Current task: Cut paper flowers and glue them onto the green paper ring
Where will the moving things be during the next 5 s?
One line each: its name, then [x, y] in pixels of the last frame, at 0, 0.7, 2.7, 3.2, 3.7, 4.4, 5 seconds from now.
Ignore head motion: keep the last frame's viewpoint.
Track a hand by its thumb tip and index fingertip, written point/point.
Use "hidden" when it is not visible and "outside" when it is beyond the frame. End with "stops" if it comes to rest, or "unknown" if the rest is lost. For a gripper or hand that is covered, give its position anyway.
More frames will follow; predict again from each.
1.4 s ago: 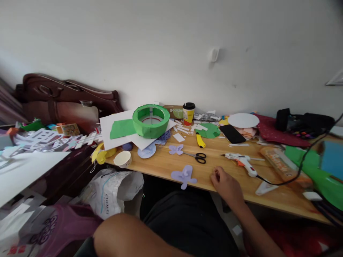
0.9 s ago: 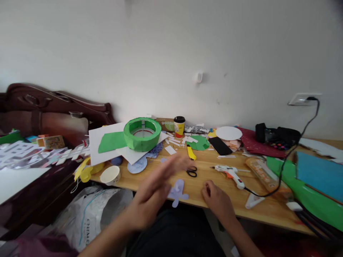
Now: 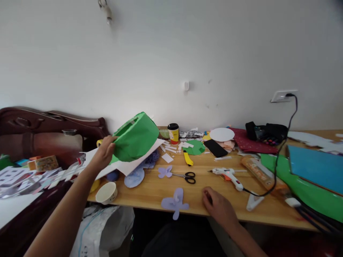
green paper ring: [135, 138] [144, 200] [152, 167] [150, 164] stops
white hot glue gun: [227, 176] hidden [228, 168] [203, 162] [189, 171] stops
left hand: [113, 146]/[120, 140] [148, 249]/[151, 230] [162, 195]/[161, 185] [160, 189]/[160, 179] stops
right hand: [205, 195]/[204, 195] [177, 207]/[185, 167] [223, 176]/[223, 176] [200, 174]/[198, 171] [189, 176]/[191, 178] stops

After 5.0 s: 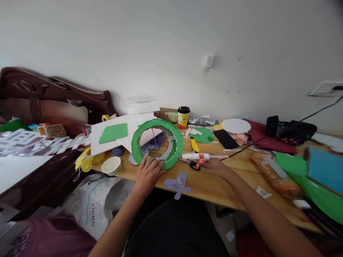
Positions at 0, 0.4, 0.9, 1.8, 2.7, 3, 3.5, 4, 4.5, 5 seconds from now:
green paper ring: [158, 144] [157, 144] [157, 145] [137, 145] [144, 151] [146, 152] stops
white hot glue gun: [197, 158] [197, 157] [214, 162] [235, 169] [231, 178] stops
large purple paper flower: [178, 185] [178, 185] [178, 185] [178, 185] [178, 186] [182, 181] [166, 168] [167, 165] stops
left hand: [164, 169]/[165, 161] [164, 170]/[165, 161] [164, 170]/[164, 161] [149, 176]/[149, 166] [155, 181]/[155, 170] stops

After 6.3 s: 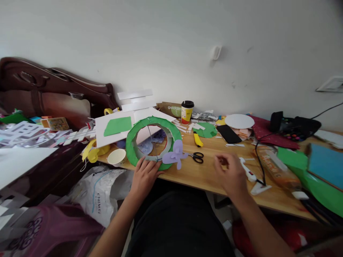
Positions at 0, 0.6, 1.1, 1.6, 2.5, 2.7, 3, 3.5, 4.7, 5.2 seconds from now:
green paper ring: [153, 143] [153, 143] [149, 144] [150, 143] [150, 143] [150, 144] [150, 143] [150, 144] [148, 144] [163, 152]
white hot glue gun: [247, 170] [235, 162] [241, 157] [240, 156] [237, 164] [233, 165] [253, 170] [253, 170] [253, 170] [237, 164]
large purple paper flower: [175, 154] [175, 153] [174, 141] [172, 135] [172, 134] [172, 135] [171, 135] [170, 136] [172, 134] [186, 138]
left hand: [163, 171]/[162, 162] [163, 170]/[162, 159] [159, 168]/[168, 157] [125, 146]/[120, 138] [158, 168]/[155, 154] [159, 162]/[158, 152] [158, 163]/[159, 153] [158, 163]/[159, 153] [157, 162]/[159, 152] [174, 171]/[178, 157]
right hand: [216, 159]/[216, 158] [238, 166]/[240, 165] [244, 164]/[246, 162] [238, 164]/[241, 166] [237, 167]/[240, 173] [234, 159]/[237, 163] [178, 137]/[180, 131] [178, 135]/[177, 134] [214, 142]/[212, 139] [243, 170]/[241, 166]

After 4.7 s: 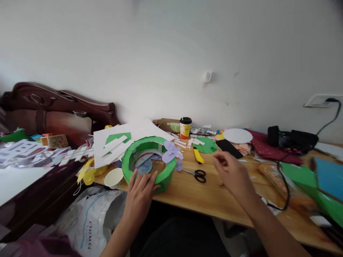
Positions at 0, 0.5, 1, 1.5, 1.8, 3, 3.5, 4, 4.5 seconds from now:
green paper ring: [148, 163] [164, 172] [164, 171] [169, 174] [169, 173] [192, 215] [192, 207] stops
white hot glue gun: [261, 199] [243, 184] [234, 184] [217, 185] [210, 183] [243, 153] [232, 166] [231, 169] [227, 166]
large purple paper flower: [172, 152] [187, 157] [186, 156] [186, 155] [187, 155] [232, 240] [229, 222] stops
left hand: [158, 184]/[160, 173] [175, 195]/[179, 178] [149, 190]/[156, 177] [167, 204]/[169, 186] [172, 204]/[173, 188] [154, 222]/[164, 225] [165, 182]/[165, 167] [168, 187]/[167, 169] [168, 186]/[167, 168]
right hand: [216, 160]/[213, 157] [251, 190]/[247, 185] unknown

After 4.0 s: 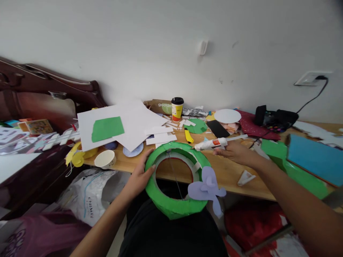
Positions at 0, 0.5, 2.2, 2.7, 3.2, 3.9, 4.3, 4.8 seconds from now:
green paper ring: [178, 180] [178, 180] [180, 181] [151, 179] [86, 175] [128, 185] [139, 181] [140, 181]
white hot glue gun: [213, 144] [209, 141] [221, 147] [226, 149] [216, 155] stops
large purple paper flower: [207, 189] [207, 189] [209, 194] [186, 187] [133, 168] [157, 195] [167, 192] [168, 193]
small purple paper flower: hidden hidden hidden hidden [165, 145] [166, 132] [167, 145] [162, 150]
left hand: [155, 165]/[154, 149] [155, 164]/[154, 149] [153, 169]/[154, 150] [125, 169]/[122, 149] [57, 177]/[27, 160] [98, 174]/[91, 152] [112, 172]/[107, 151] [113, 174]/[109, 150]
right hand: [212, 151]/[219, 156] [208, 147]/[213, 150] [221, 153]/[222, 156] [223, 156]/[234, 165] [220, 147]/[223, 152] [166, 132]/[168, 131] [167, 147]/[168, 135] [162, 148]/[165, 145]

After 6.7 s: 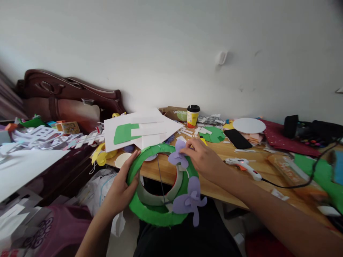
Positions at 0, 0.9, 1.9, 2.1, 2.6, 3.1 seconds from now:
small purple paper flower: [178, 153] [180, 155] [183, 149] [180, 154] [180, 154] [186, 156]
right hand: [192, 153]/[180, 155] [176, 167]/[179, 135] [184, 156]/[180, 138] [194, 155]/[181, 154] [195, 155]/[181, 153] [201, 174]/[197, 167]

